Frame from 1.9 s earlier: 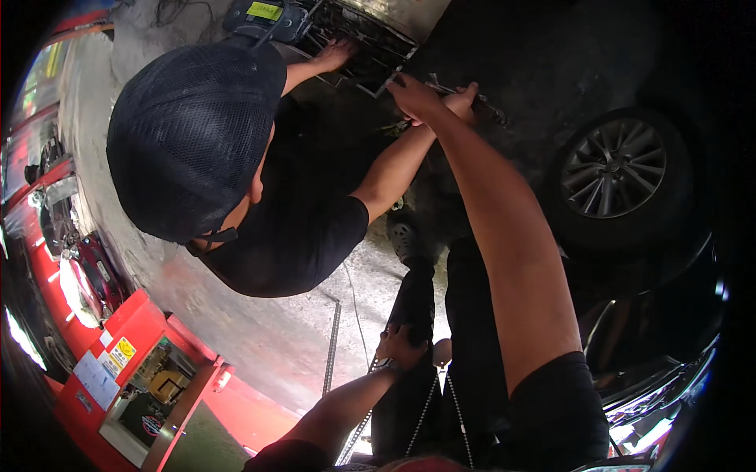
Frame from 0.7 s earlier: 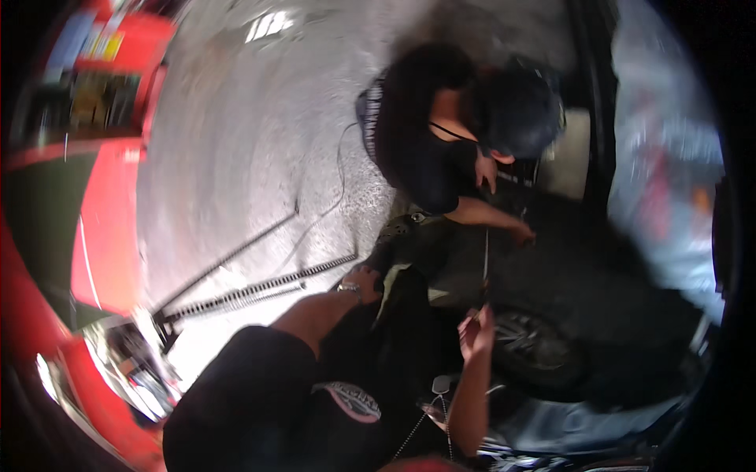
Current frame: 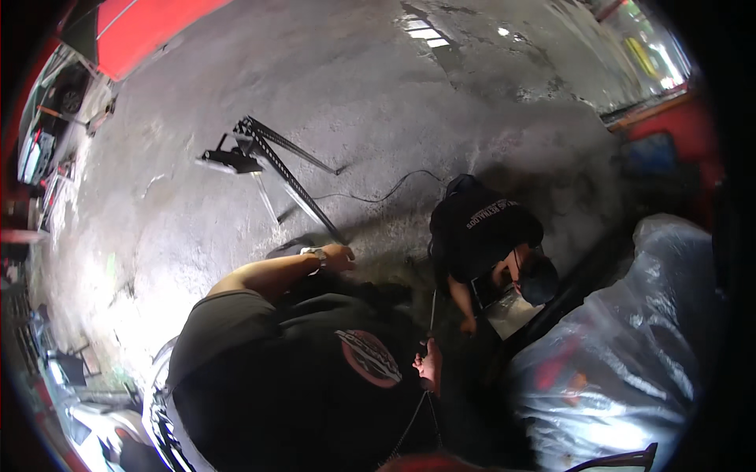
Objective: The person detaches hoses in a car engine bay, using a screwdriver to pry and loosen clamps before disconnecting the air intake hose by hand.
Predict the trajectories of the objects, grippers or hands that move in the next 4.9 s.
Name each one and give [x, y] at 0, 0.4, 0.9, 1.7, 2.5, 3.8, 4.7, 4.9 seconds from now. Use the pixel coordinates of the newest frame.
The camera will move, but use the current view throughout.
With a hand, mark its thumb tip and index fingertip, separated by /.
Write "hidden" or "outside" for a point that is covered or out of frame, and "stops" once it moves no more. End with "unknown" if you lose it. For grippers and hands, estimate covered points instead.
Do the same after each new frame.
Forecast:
long screwdriver with black and yellow handle: [430, 333] [372, 332] [272, 355] [116, 377] [166, 458] outside stops
left hand: [355, 271]/[350, 263] [271, 249]/[275, 245] [254, 237]/[265, 237] [201, 404]/[210, 407] [235, 464]/[242, 462] [260, 470]/[258, 462] stops
right hand: [435, 339]/[423, 345] [364, 340]/[356, 338] [260, 362]/[262, 355] [111, 372]/[113, 371] [156, 453]/[160, 458] outside stops

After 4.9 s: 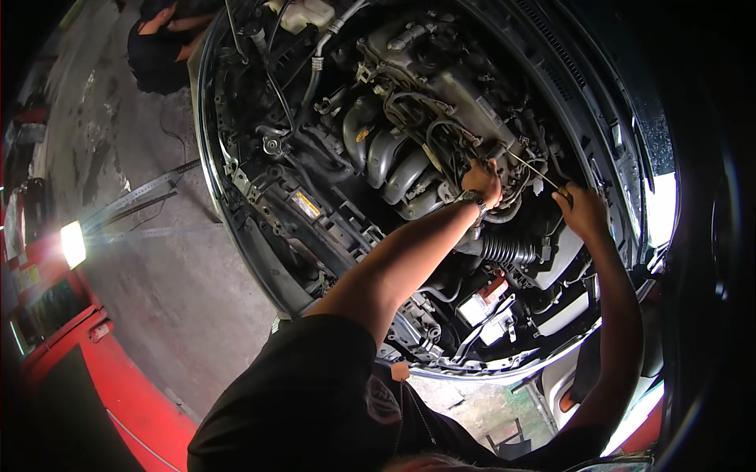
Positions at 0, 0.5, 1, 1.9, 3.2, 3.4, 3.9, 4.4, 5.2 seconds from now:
long screwdriver with black and yellow handle: [548, 181] [550, 179] [550, 173] [560, 168] [532, 126] [544, 139] [548, 151] [546, 136] [551, 173]
left hand: [493, 156]/[485, 168] [494, 158]/[486, 170] [493, 153]/[483, 167] [496, 157]/[492, 170] [505, 170]/[497, 177] [511, 172]/[502, 181] [504, 164]/[504, 186] [508, 168]/[502, 174] [497, 161]/[496, 180]
right hand: [556, 193]/[569, 197] [558, 195]/[572, 192] [558, 183]/[573, 189] [566, 175]/[583, 182] [542, 122]/[559, 112] [561, 144]/[583, 143] [553, 155]/[578, 162] [559, 144]/[572, 133] [555, 182]/[578, 199]

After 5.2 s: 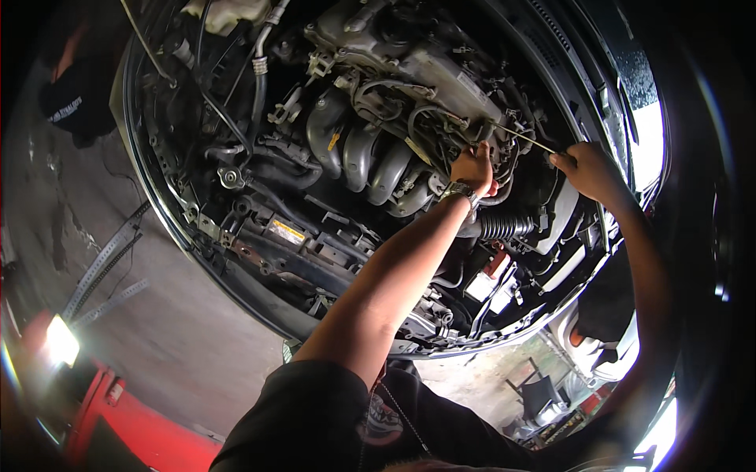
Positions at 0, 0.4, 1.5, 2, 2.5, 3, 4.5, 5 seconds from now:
long screwdriver with black and yellow handle: [545, 147] [543, 151] [539, 147] [512, 134] [538, 137] [521, 111] [554, 148] [526, 127]
left hand: [483, 138]/[482, 156] [478, 139]/[477, 158] [467, 138]/[465, 156] [476, 141]/[475, 162] [477, 142]/[477, 160] [481, 144]/[478, 157] [476, 144]/[474, 162] [473, 142]/[470, 164]
right hand: [551, 157]/[575, 172] [551, 161]/[569, 168] [548, 160]/[560, 155] [525, 149]/[535, 160] [551, 143]/[562, 145] [539, 104]/[550, 101] [564, 158]/[563, 154] [543, 125]/[551, 131]

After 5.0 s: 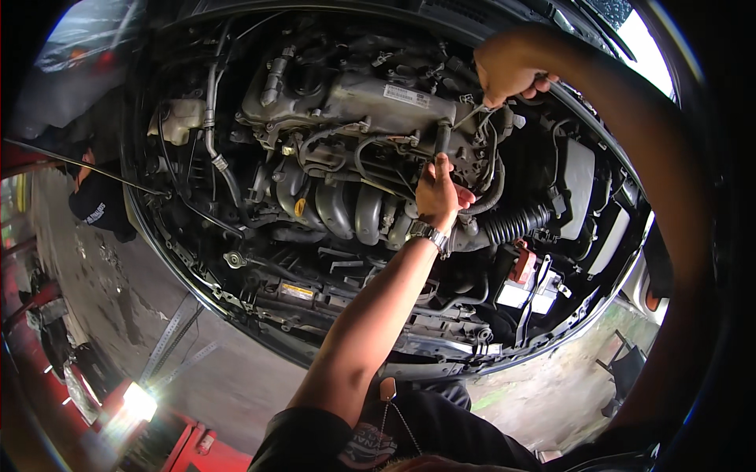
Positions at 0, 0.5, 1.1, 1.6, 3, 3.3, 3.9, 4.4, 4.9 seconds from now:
long screwdriver with black and yellow handle: [476, 110] [471, 128] [490, 120] [477, 110] [485, 149] [504, 135] [477, 141] stops
right hand: [494, 97]/[510, 98] [523, 138]/[527, 134] [506, 124]/[518, 127] [503, 101]/[508, 109] [498, 166]/[511, 168] [522, 147]/[534, 150] [492, 154]/[503, 163] [487, 163]/[496, 171] [486, 162]/[495, 168]

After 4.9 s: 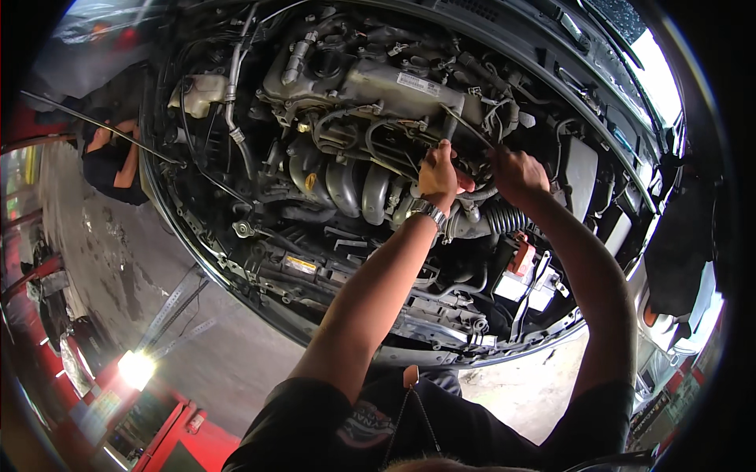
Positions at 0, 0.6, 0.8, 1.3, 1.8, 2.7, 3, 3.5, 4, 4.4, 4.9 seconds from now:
long screwdriver with black and yellow handle: [483, 139] [491, 131] [493, 143] [493, 148] [486, 142] [494, 125] [487, 109] [479, 95] [463, 88] [451, 88] [445, 94]
left hand: [443, 138]/[453, 155] [444, 140]/[455, 156] [444, 140]/[454, 155] [443, 139]/[453, 154] [446, 136]/[456, 152] [441, 138]/[452, 148] [457, 153]/[432, 139] [449, 129]/[457, 143] [461, 134]/[465, 152] [466, 133]/[466, 147] [464, 138]/[464, 144]
right hand: [491, 154]/[500, 161] [504, 136]/[524, 151] [503, 147]/[517, 175] [500, 156]/[514, 183] [492, 147]/[505, 168] [502, 132]/[522, 149] [496, 107]/[512, 106] [486, 89]/[516, 81] [463, 78]/[488, 52] [443, 77]/[459, 44] [440, 84]/[453, 52]

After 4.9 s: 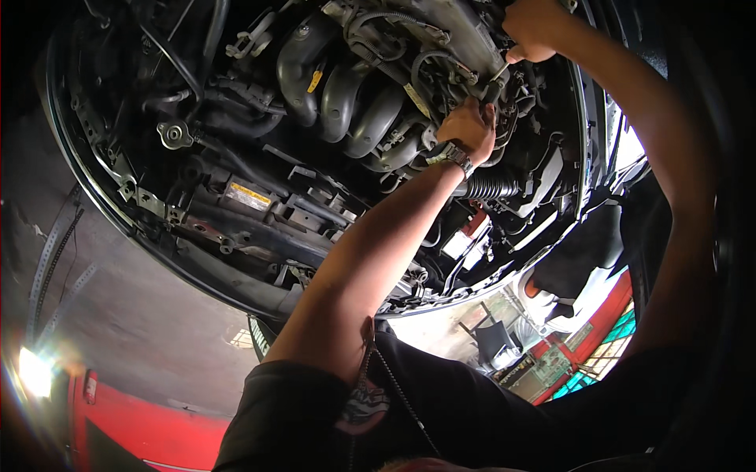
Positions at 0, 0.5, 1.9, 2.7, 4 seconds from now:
long screwdriver with black and yellow handle: [506, 65] [516, 70] [539, 86] [546, 103] [501, 97]
left hand: [488, 105]/[475, 107] [492, 107]/[479, 110] [488, 108]/[474, 110] [484, 98]/[473, 121] [476, 90]/[463, 108]
right hand: [514, 57]/[535, 41] [522, 62]/[547, 48] [528, 88]/[534, 86] [557, 110]/[569, 115] [512, 102]/[517, 108]

